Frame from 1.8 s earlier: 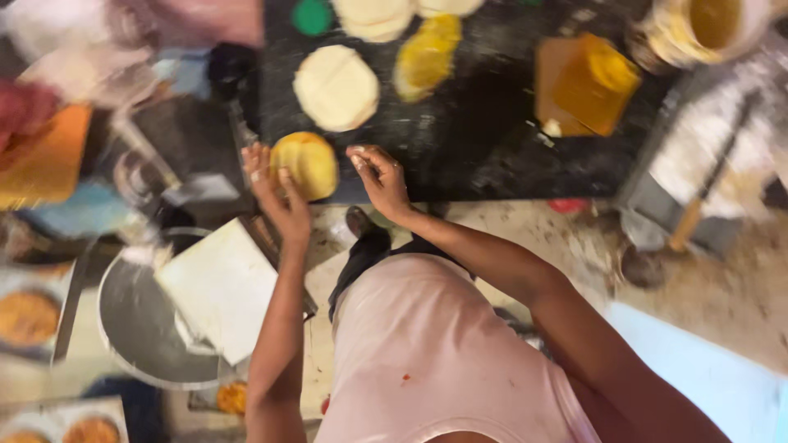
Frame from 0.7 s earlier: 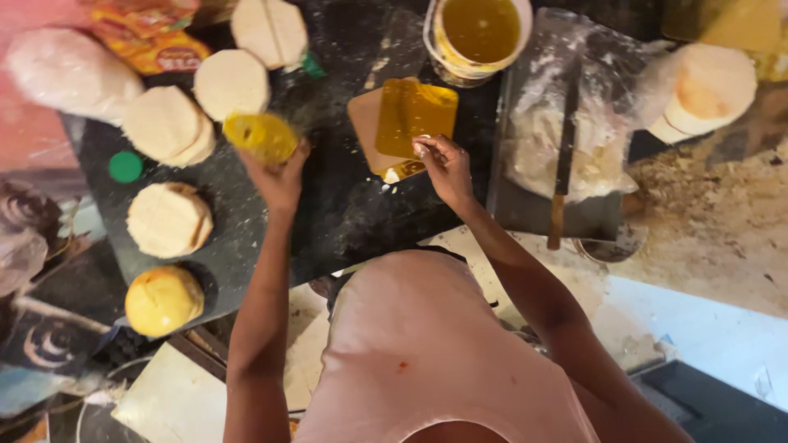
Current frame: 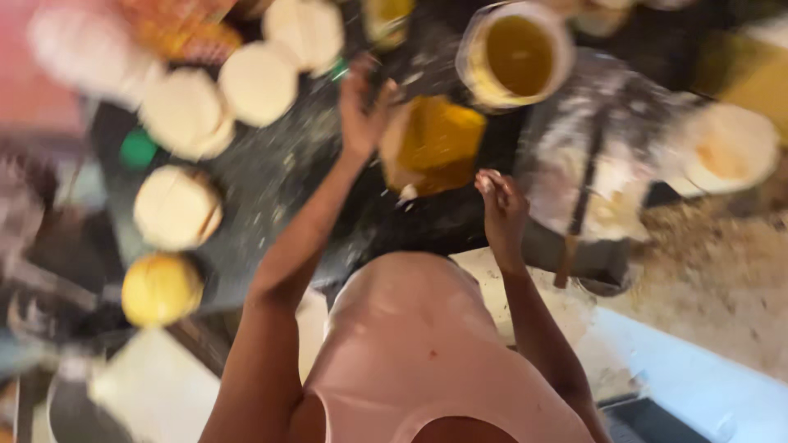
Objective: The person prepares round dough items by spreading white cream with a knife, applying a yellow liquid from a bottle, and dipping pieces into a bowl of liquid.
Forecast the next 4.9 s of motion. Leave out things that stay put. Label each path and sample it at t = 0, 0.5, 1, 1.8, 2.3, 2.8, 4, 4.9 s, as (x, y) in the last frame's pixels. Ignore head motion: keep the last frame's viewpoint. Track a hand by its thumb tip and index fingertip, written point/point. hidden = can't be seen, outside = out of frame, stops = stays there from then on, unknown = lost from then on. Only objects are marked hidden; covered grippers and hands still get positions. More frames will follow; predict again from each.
larger half slice of cake: (186, 215) (177, 229) (203, 222) (340, 184) (414, 155) (500, 71) (527, 47) (497, 23)
left hand: (386, 100)/(360, 80) (122, 247)/(104, 240) (164, 250)/(135, 227) (322, 184)/(314, 162) (412, 146)/(423, 119) (421, 94)/(404, 71) (491, 35)/(486, 34) (459, 48)/(457, 43)
right hand: (483, 184)/(480, 176) (149, 230)/(160, 209) (183, 226)/(179, 207) (365, 216)/(366, 178) (445, 168)/(441, 154) (485, 86)/(513, 29) (565, 19)/(539, 7) (499, 40)/(522, 5)

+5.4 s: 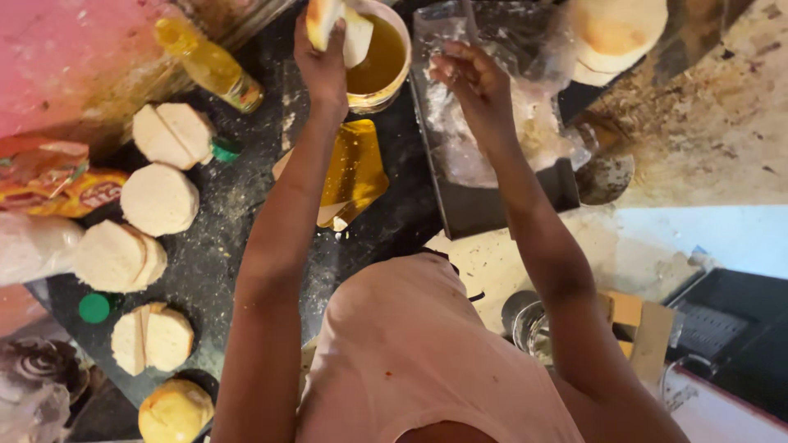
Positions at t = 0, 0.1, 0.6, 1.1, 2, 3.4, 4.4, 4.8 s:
larger half slice of cake: (339, 27) (352, 38) (354, 41) (369, 38) (361, 40) (369, 41) (340, 11) (311, 47)
left hand: (340, 28)/(323, 9) (355, 34)/(336, 11) (356, 40)/(340, 11) (331, 58)/(319, 44) (346, 75)/(330, 60) (354, 62)/(344, 33) (322, 4)/outside (264, 14)/(294, 17)
right hand: (447, 72)/(449, 43) (457, 80)/(458, 54) (424, 72)/(420, 48) (376, 48)/(381, 34) (374, 44)/(377, 33) (396, 43)/(391, 21) (372, 24)/outside (358, 19)/(373, 34)

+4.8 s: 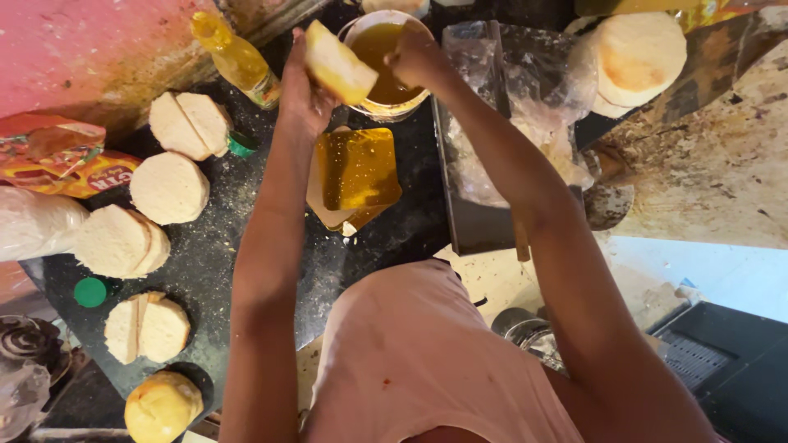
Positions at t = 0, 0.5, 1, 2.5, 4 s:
larger half slice of cake: (339, 64) (371, 78) (370, 71) (347, 112) (189, 437)
white bucket of yellow syrup: (387, 66) (387, 66) (387, 66) (397, 104) (248, 250)
left hand: (297, 30)/(324, 34) (324, 39)/(362, 60) (342, 45)/(357, 42) (309, 74)/(330, 94) outside/(147, 421)
right hand: (384, 38)/(398, 52) (390, 22)/(394, 34) (377, 48)/(378, 57) (433, 91)/(435, 91) (279, 211)/(279, 208)

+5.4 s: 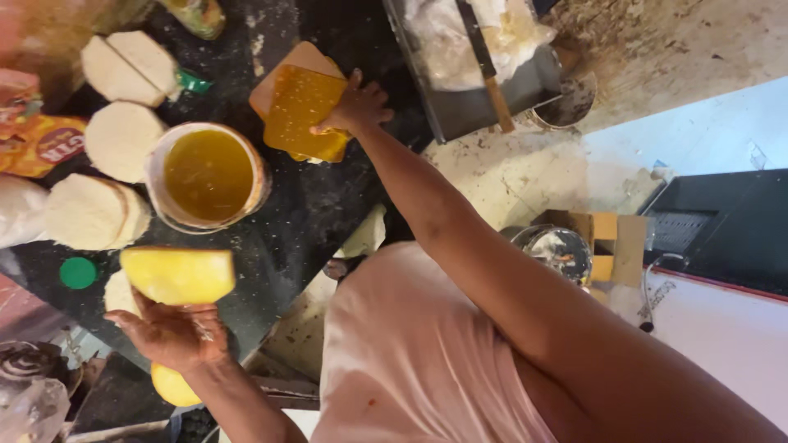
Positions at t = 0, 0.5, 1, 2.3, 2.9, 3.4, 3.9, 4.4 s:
larger half slice of cake: (179, 274) (193, 252) (211, 296) (16, 360) (88, 329) (65, 360) (68, 351) (49, 347)
stack of gold cake boards: (304, 107) (319, 92) outside outside stops
left hand: (103, 311)/(140, 260) (142, 307)/(155, 250) (188, 321)/(180, 304) outside (32, 370)/(51, 313) (36, 385)/(23, 361) (37, 366)/(28, 347) (24, 360)/outside
right hand: (317, 121)/(361, 63) (353, 85)/(343, 80) outside (127, 252)/(139, 245) (33, 308)/(45, 306) (70, 273)/(95, 268) (137, 249)/(149, 251) (33, 273)/(45, 269)

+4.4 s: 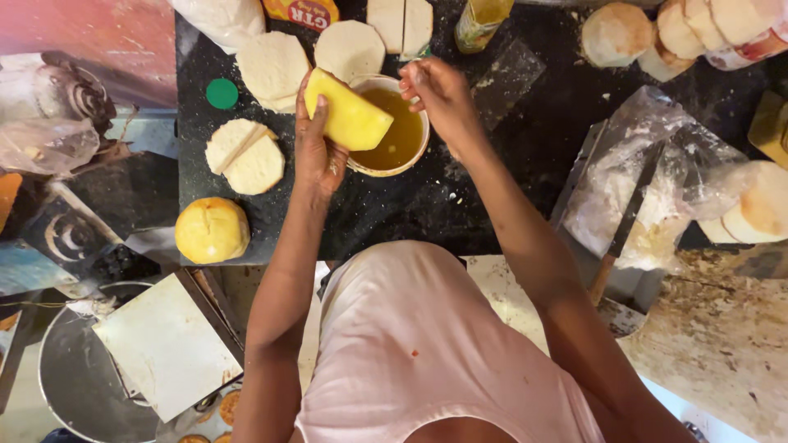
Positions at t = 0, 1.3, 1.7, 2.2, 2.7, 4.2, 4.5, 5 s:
larger half slice of cake: (347, 112) (300, 208) stops
smaller half slice of cake: (228, 144) (228, 144) (232, 124) (234, 114) (361, 112) (376, 103) (376, 102) (363, 101)
left hand: (323, 102)/(317, 77) (234, 161)/(215, 143) (227, 134)/(212, 114) (246, 130)/(226, 112) (290, 134)/(232, 102) (302, 117)/(287, 95) (301, 120)/(288, 99) (344, 94)/(369, 84)
right hand: (404, 72)/(394, 75) (357, 125)/(355, 112) (364, 132)/(365, 120) (367, 115)/(368, 100) (358, 116)/(362, 90) (383, 122)/(388, 101) (384, 110)/(386, 97) (388, 112)/(382, 101)

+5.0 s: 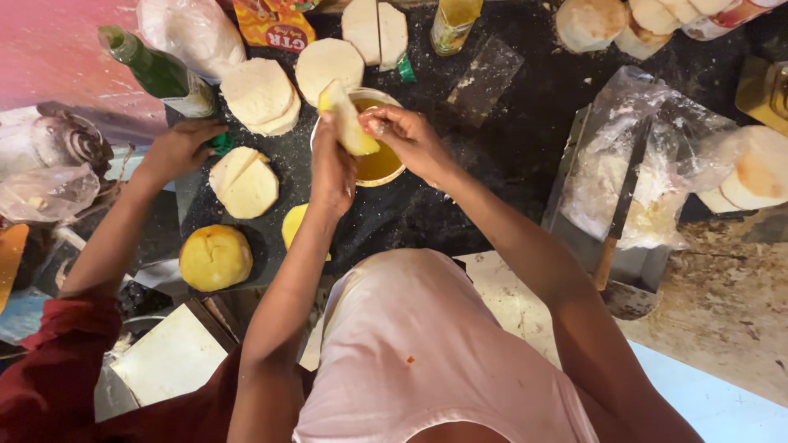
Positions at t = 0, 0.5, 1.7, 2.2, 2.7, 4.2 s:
smaller half slice of cake: (347, 119) (359, 123) (365, 118) (374, 121) (327, 215) (326, 214)
left hand: (327, 115)/(350, 103) (322, 124)/(301, 103) (355, 126)/(347, 114) (356, 142)/(331, 110) (319, 258)/(284, 196) (335, 255)/(314, 189)
right hand: (372, 127)/(365, 118) (374, 137)/(371, 113) (374, 121)/(379, 81) (382, 125)/(391, 72) (326, 217)/(312, 180) (326, 216)/(325, 181)

